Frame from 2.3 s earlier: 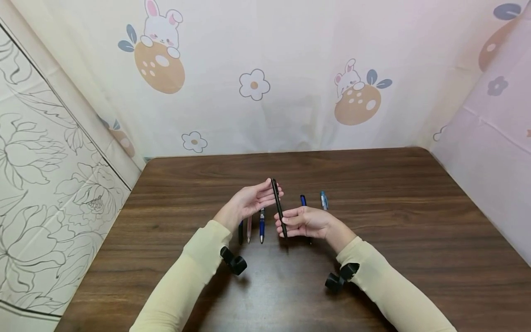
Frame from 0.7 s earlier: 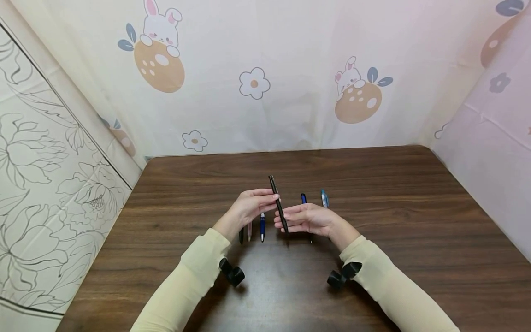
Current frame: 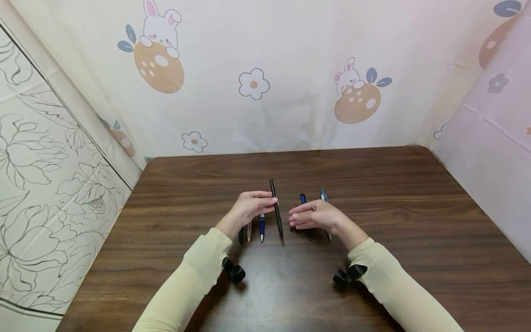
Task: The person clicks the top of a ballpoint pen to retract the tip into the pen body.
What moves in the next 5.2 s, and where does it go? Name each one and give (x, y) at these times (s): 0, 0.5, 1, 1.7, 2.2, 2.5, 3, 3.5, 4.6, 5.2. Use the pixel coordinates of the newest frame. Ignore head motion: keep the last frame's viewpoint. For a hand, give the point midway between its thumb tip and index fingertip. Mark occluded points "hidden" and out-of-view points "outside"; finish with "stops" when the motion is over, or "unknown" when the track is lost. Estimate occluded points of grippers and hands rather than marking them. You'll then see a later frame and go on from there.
black ballpoint pen: (277, 207) (277, 213) (275, 216) (275, 218) stops
blue pen with black grip: (304, 202) (304, 202) (304, 202) (304, 202) (303, 220) (303, 222) (298, 223) stops
left hand: (283, 198) (285, 202) (286, 207) (285, 208) (284, 209) (285, 209) (285, 210) (284, 208) (287, 206) (290, 205)
right hand: (301, 216) (305, 213) (312, 215) (316, 224) (315, 229) (314, 229) (315, 228) (314, 226) (310, 221) (310, 221)

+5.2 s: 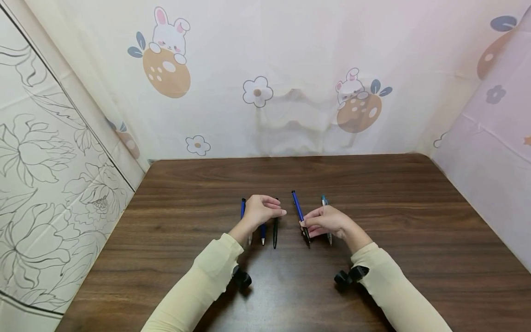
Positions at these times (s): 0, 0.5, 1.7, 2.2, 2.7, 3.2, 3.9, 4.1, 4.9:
blue pen with black grip: (301, 219) (301, 218) (293, 219) (293, 220) (292, 220) (290, 221) (289, 215) stops
left hand: (291, 209) (294, 209) (292, 195) (294, 192) (296, 192) (298, 191) (297, 185) stops
right hand: (311, 226) (310, 225) (301, 229) (301, 230) (299, 230) (297, 230) (295, 223) stops

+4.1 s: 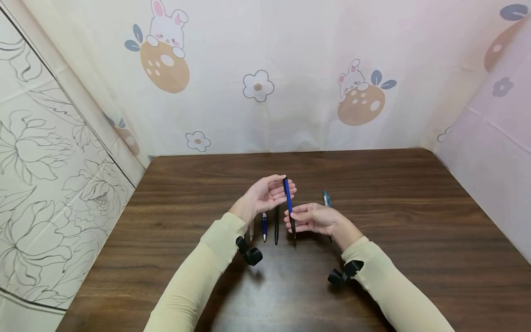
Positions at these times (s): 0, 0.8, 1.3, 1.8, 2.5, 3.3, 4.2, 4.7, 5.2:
left hand: (296, 178) (296, 177) (294, 177) (296, 179) (295, 180) (295, 182) (300, 195) stops
right hand: (296, 216) (295, 214) (294, 214) (296, 218) (297, 221) (298, 221) (300, 217) (305, 218) (310, 219)

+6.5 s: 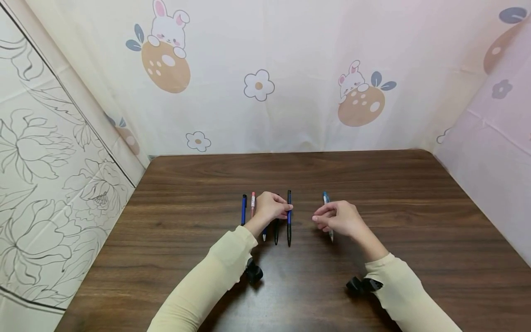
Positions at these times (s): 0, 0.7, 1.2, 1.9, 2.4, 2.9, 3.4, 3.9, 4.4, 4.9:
blue pen with black grip: (290, 218) (287, 219) (291, 219) (290, 221) (295, 218) (300, 221) stops
clear pen with light blue top: (329, 216) (329, 216) (329, 216) (327, 217) (322, 213) (319, 215) (312, 211) (304, 210) stops
left hand: (300, 207) (299, 208) (301, 210) (299, 211) (300, 210) (301, 207) (299, 196) (296, 189) (298, 185) (298, 183)
right hand: (323, 219) (337, 218) (337, 225) (338, 227) (331, 222) (324, 223) (316, 221) (309, 220) (308, 219) (305, 219)

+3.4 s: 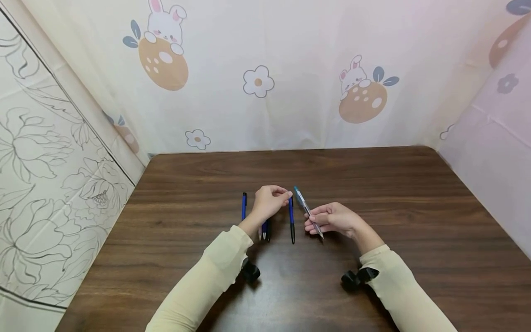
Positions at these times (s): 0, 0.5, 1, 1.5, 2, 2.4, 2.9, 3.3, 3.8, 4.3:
clear pen with light blue top: (309, 213) (302, 212) (300, 209) (298, 209) (295, 208) (295, 208) (294, 208) (295, 210) stops
left hand: (299, 195) (296, 187) (298, 183) stops
right hand: (317, 219) (309, 219) (308, 218) (305, 218) (302, 217) (300, 217) stops

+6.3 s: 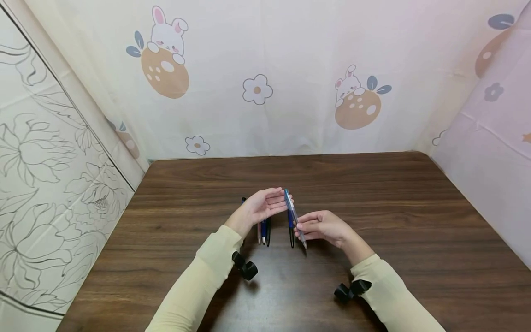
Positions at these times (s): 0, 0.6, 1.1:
clear pen with light blue top: (296, 218) (301, 219) (306, 222)

